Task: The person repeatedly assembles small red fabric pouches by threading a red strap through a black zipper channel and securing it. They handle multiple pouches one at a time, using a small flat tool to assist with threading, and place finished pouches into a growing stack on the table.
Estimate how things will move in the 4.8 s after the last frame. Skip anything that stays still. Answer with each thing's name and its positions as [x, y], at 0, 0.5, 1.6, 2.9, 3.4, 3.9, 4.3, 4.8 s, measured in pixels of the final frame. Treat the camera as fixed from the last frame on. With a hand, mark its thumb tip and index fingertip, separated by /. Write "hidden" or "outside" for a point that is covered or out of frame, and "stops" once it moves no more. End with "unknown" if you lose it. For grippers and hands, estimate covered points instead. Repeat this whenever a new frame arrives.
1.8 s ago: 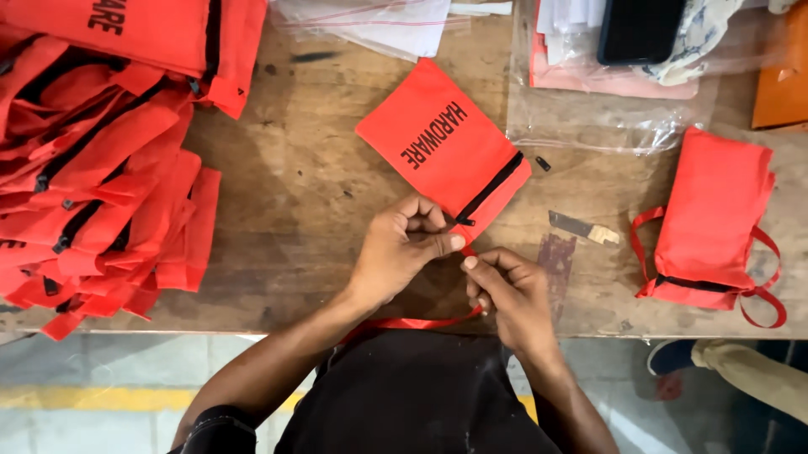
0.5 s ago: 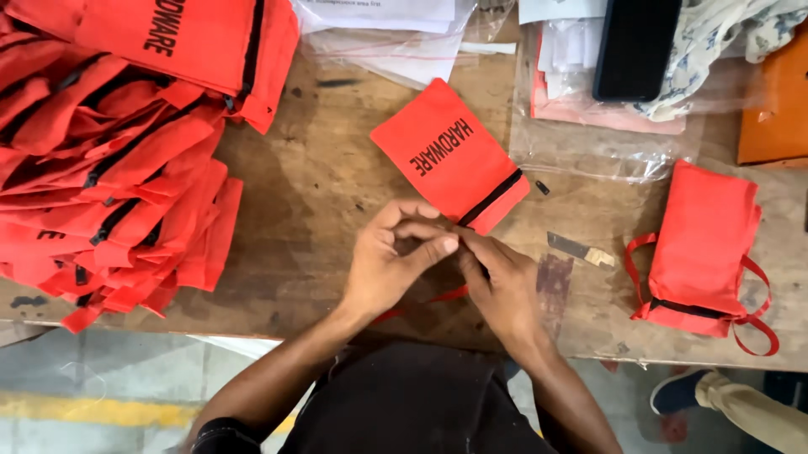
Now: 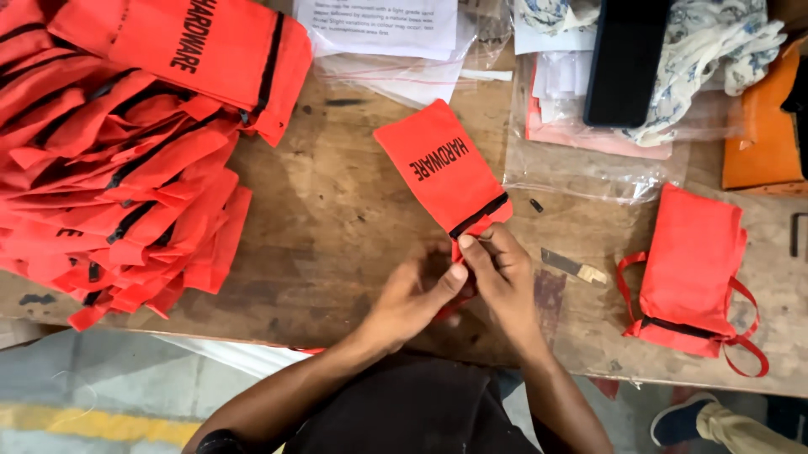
red HARDWARE zipper pouch: [442, 168] [448, 166] [430, 176] hidden [341, 204] [412, 291] [371, 326] [438, 235]
long red ribbon strap: [452, 296] [461, 243] [465, 236] [317, 277] [271, 324] [432, 256] [454, 252] [469, 241]
left hand: [456, 264]/[452, 247] [455, 264]/[460, 251] [410, 267]/[423, 267] [392, 270]/[383, 242] [376, 295]/[383, 269] [407, 275]/[418, 276] [430, 263]/[448, 256] [412, 248]/[433, 255]
right hand: [467, 240]/[461, 242] [455, 251]/[457, 243] [469, 242]/[460, 228] [480, 89]/[475, 84] [471, 166]/[463, 167] [444, 243]/[427, 229] [450, 266]/[464, 251] [500, 241]/[502, 226]

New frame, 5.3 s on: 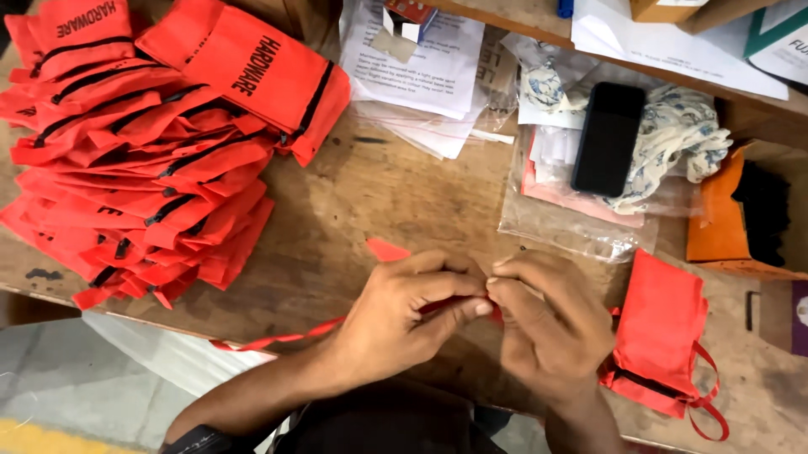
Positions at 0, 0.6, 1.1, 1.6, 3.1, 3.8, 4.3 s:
red HARDWARE zipper pouch: [410, 267] [452, 310] [469, 304] [466, 252] [515, 147] [528, 161] [528, 161]
long red ribbon strap: [297, 335] [304, 331] [312, 335] [505, 301] [435, 268] [452, 307] [481, 293]
left hand: [482, 311]/[484, 290] [455, 319]/[480, 283] [486, 304]/[483, 288] [483, 291]/[495, 292] [395, 314]/[393, 302] [409, 352]/[409, 345] [471, 350]/[491, 325]
right hand: [504, 295]/[502, 280] [496, 288]/[497, 273] [483, 315]/[489, 278] [509, 312]/[527, 296] [514, 205]/[501, 184] [589, 348]/[594, 333] [488, 360]/[486, 335]

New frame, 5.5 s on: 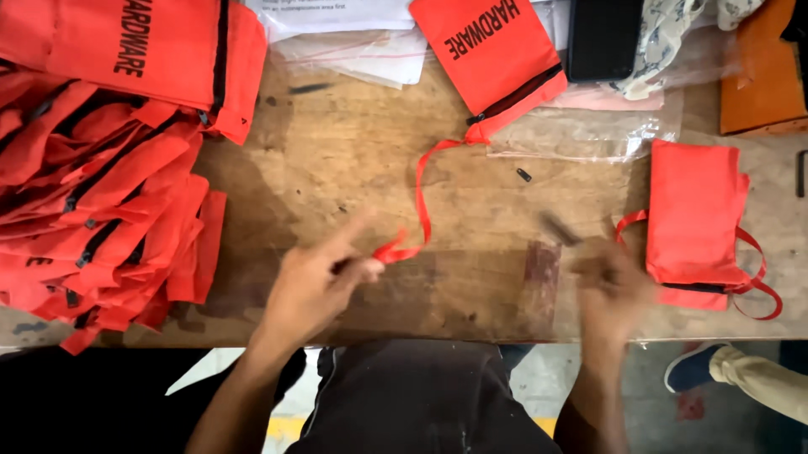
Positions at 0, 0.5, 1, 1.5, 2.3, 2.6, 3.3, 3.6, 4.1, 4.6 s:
red HARDWARE zipper pouch: [489, 53] [488, 45] outside [780, 204] [671, 235] stops
red HARDWARE zipper pouch: [162, 44] [162, 44] [162, 44] [162, 44] [144, 34] [150, 28] [344, 146] [353, 149] [355, 151] [359, 165]
long red ribbon strap: [398, 248] [269, 239] [361, 228] [387, 248] [284, 337] [287, 336] [408, 252] [426, 244] [412, 302] [406, 275]
flat blade with taped handle: [564, 233] [503, 247] stops
left hand: [373, 265]/[370, 224] [255, 272]/[220, 240] [344, 245]/[347, 233] [381, 252]/[381, 241] [388, 262]/[387, 246] [387, 264]/[388, 247] [382, 259]/[398, 255] [398, 252]/[403, 238] [388, 229]/[395, 203] [395, 243]/[398, 223]
right hand: [614, 251]/[602, 247] [486, 165]/[490, 117] outside [585, 217]/[571, 201] [221, 108]/[203, 68] [228, 88]/[208, 59] [422, 214]/[414, 197] [435, 258]/[422, 243] [491, 231]/[481, 235] [424, 206]/[428, 183]

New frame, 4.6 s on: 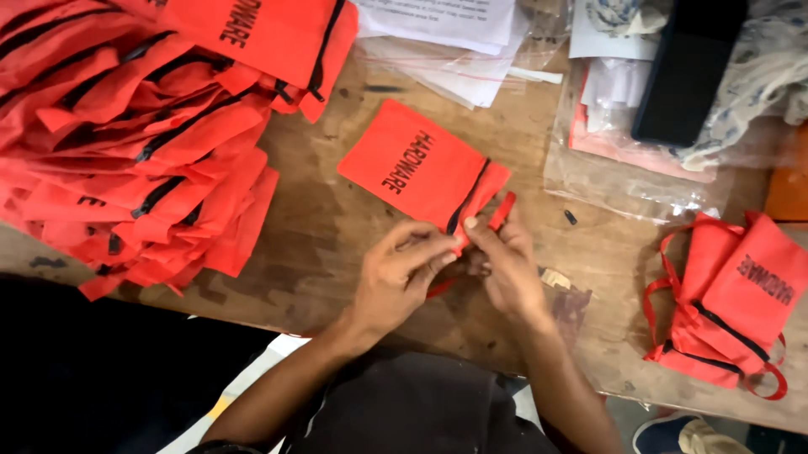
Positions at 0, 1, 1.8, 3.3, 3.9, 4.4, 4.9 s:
long red ribbon strap: [444, 286] [426, 298] [423, 303] [431, 318] [429, 326] [425, 325] [421, 322]
left hand: [444, 254]/[452, 235] [444, 258]/[416, 247] [441, 254]/[407, 255] [440, 253]/[447, 235] [440, 257]/[445, 240] stops
right hand: [476, 221]/[481, 199] [471, 232]/[479, 218] [466, 232]/[475, 226] [483, 286]/[494, 245] [483, 284]/[490, 260] [489, 293]/[479, 256] [484, 282]/[475, 248]

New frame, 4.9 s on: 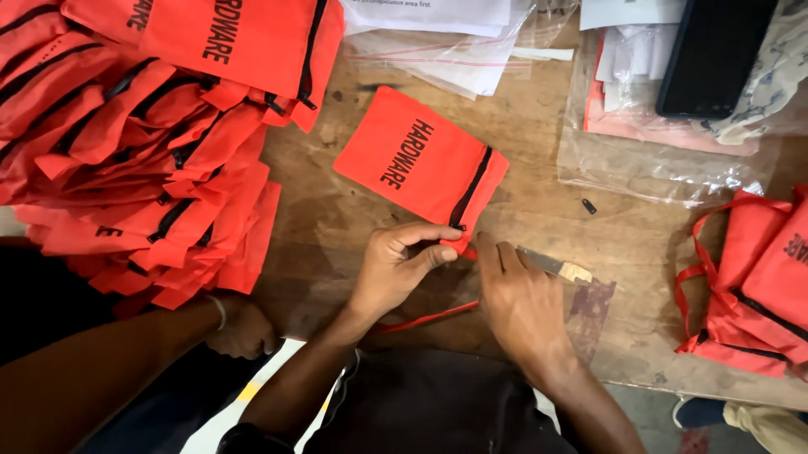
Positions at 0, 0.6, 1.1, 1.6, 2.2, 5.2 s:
red HARDWARE zipper pouch: [420, 164] [422, 162] [424, 166] [421, 163] [421, 164] [368, 198]
long red ribbon strap: [432, 317] [423, 325] [427, 324] [442, 329] [442, 328] [282, 382]
left hand: [452, 250]/[457, 232] [455, 253]/[460, 235] [458, 253]/[457, 237] [456, 251]/[456, 236] [457, 256]/[455, 234] [408, 285]/[411, 271]
right hand: [496, 272]/[485, 238] [487, 268]/[482, 249] [475, 268]/[476, 240] [489, 274]/[493, 248] [485, 263]/[479, 250] unknown

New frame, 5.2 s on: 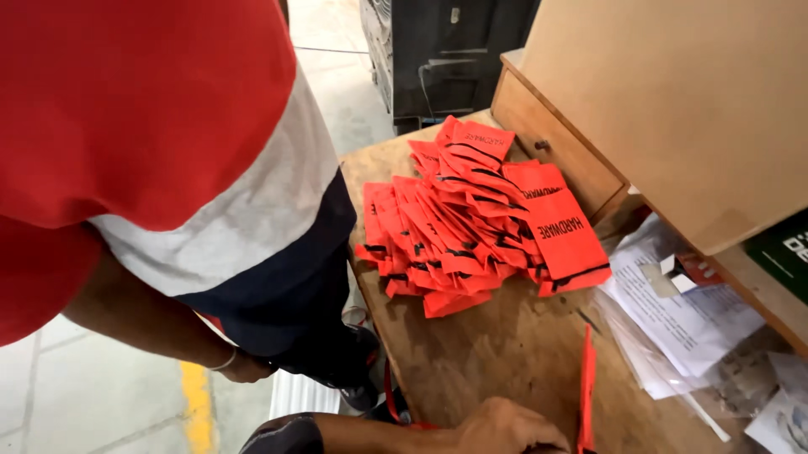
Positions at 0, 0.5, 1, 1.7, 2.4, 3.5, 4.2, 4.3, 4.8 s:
red HARDWARE zipper pouch: [587, 385] [618, 420] [632, 442] [615, 425] outside [564, 424] outside outside [650, 443]
long red ribbon strap: [394, 404] outside outside [465, 380] outside outside outside outside [474, 395]
left hand: outside/[558, 452] outside outside outside outside/[617, 448] outside outside outside outside

